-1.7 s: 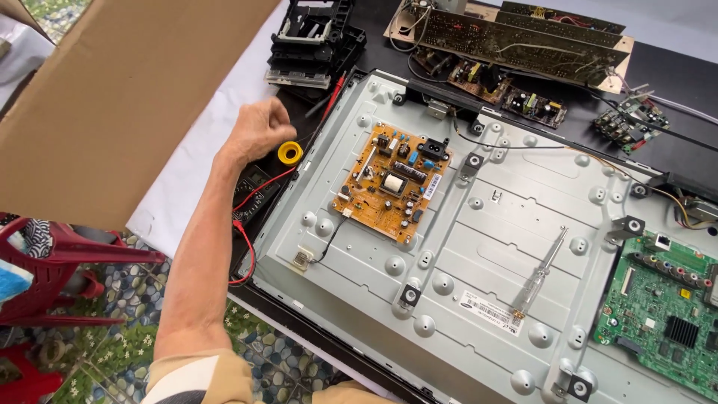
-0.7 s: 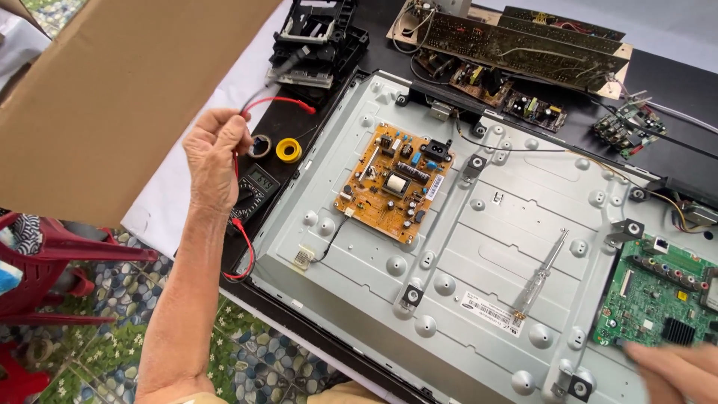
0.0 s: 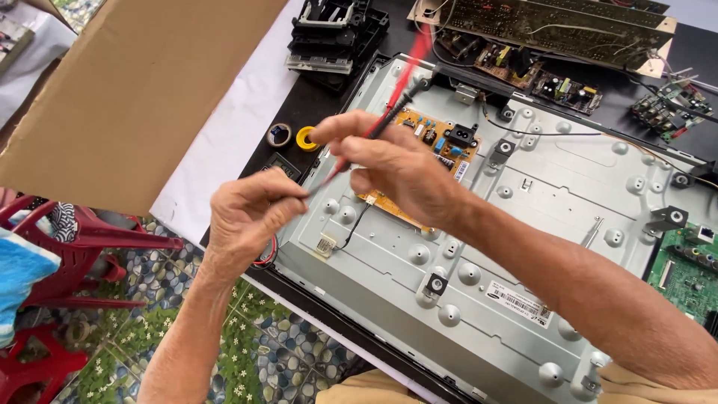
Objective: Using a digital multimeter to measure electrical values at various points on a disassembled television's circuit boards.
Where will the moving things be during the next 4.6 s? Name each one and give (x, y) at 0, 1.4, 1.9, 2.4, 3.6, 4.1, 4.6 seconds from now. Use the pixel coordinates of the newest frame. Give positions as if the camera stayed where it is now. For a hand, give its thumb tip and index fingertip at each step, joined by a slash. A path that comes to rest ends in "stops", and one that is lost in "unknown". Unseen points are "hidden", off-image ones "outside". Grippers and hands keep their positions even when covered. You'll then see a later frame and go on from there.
black digital multimeter: (280, 168) (300, 197) (377, 252) (389, 249) (386, 256) stops
red test probe with lead: (411, 67) outside hidden hidden (405, 158) (437, 90) (446, 117)
black test probe with lead: (397, 107) outside hidden hidden hidden hidden hidden
left hand: (305, 206)/(308, 194) (309, 213)/(273, 168) (386, 275)/(359, 222) (412, 267)/(378, 223) (396, 227)/(411, 127) (419, 120)/(465, 86) (458, 112)/(469, 96)
right hand: (344, 150)/(318, 138) outside unknown

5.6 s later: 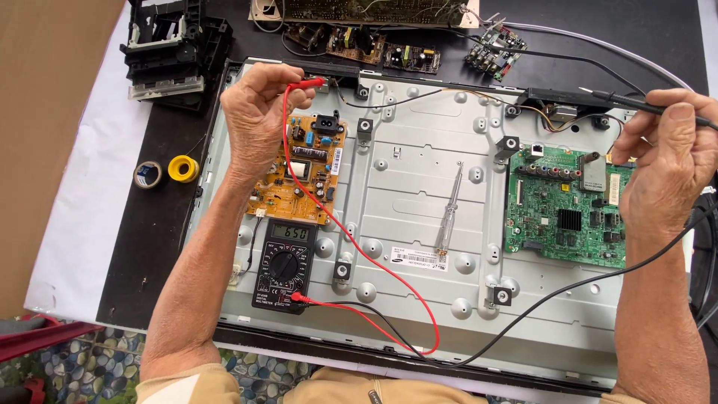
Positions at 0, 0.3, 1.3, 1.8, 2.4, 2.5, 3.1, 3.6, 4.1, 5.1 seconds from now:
red test probe with lead: (303, 84) (313, 88) (321, 94) (332, 101) (327, 99) (326, 99) (327, 98) (326, 93) (323, 98) (319, 94)
black test probe with lead: (634, 103) (637, 112) (622, 117) (602, 118) (630, 116) (635, 118) (585, 123) (577, 124) stops
left hand: (305, 87)/(301, 80) (313, 88)/(312, 84) (322, 101)/(314, 107) (326, 115)/(324, 119) (320, 109)/(317, 111) (320, 108)/(318, 108) (321, 108)/(317, 112) (318, 105)/(314, 112) (321, 104)/(314, 110) (315, 100)/(308, 105)
right hand: (678, 104)/(654, 103) (669, 109)/(645, 109) (661, 117)/(640, 117) (619, 115)/(604, 112) (648, 110)/(634, 110) (660, 114)/(644, 114) (588, 121)/(579, 118) (580, 122)/(571, 117) stops

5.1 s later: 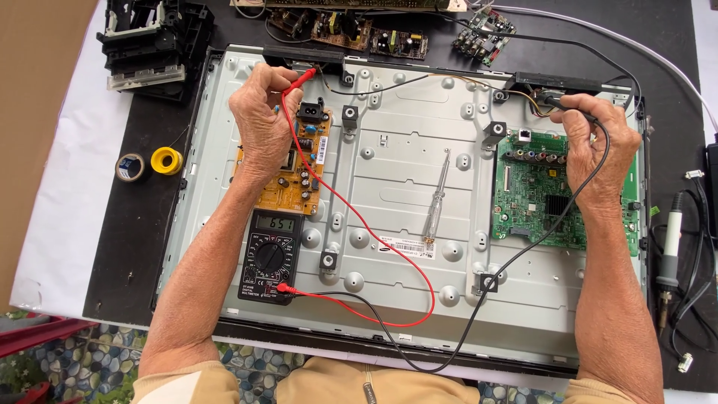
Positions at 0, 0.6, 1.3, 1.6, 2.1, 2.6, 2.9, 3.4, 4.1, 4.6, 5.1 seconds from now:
left hand: (298, 88)/(290, 93) (298, 93)/(292, 98) (301, 94)/(296, 100) (301, 94)/(298, 101) (300, 95)/(297, 101) (304, 97)/(296, 108) (302, 95)/(295, 99) (302, 95)/(299, 96) stops
right hand: (571, 109)/(561, 102) (571, 110)/(561, 103) (571, 111)/(563, 103) (570, 111)/(564, 103) (567, 114)/(557, 104) (575, 112)/(565, 105) (602, 108)/(574, 103) (591, 109)/(565, 105) (559, 113)/(555, 107) (572, 115)/(565, 106) (564, 110)/(565, 103)

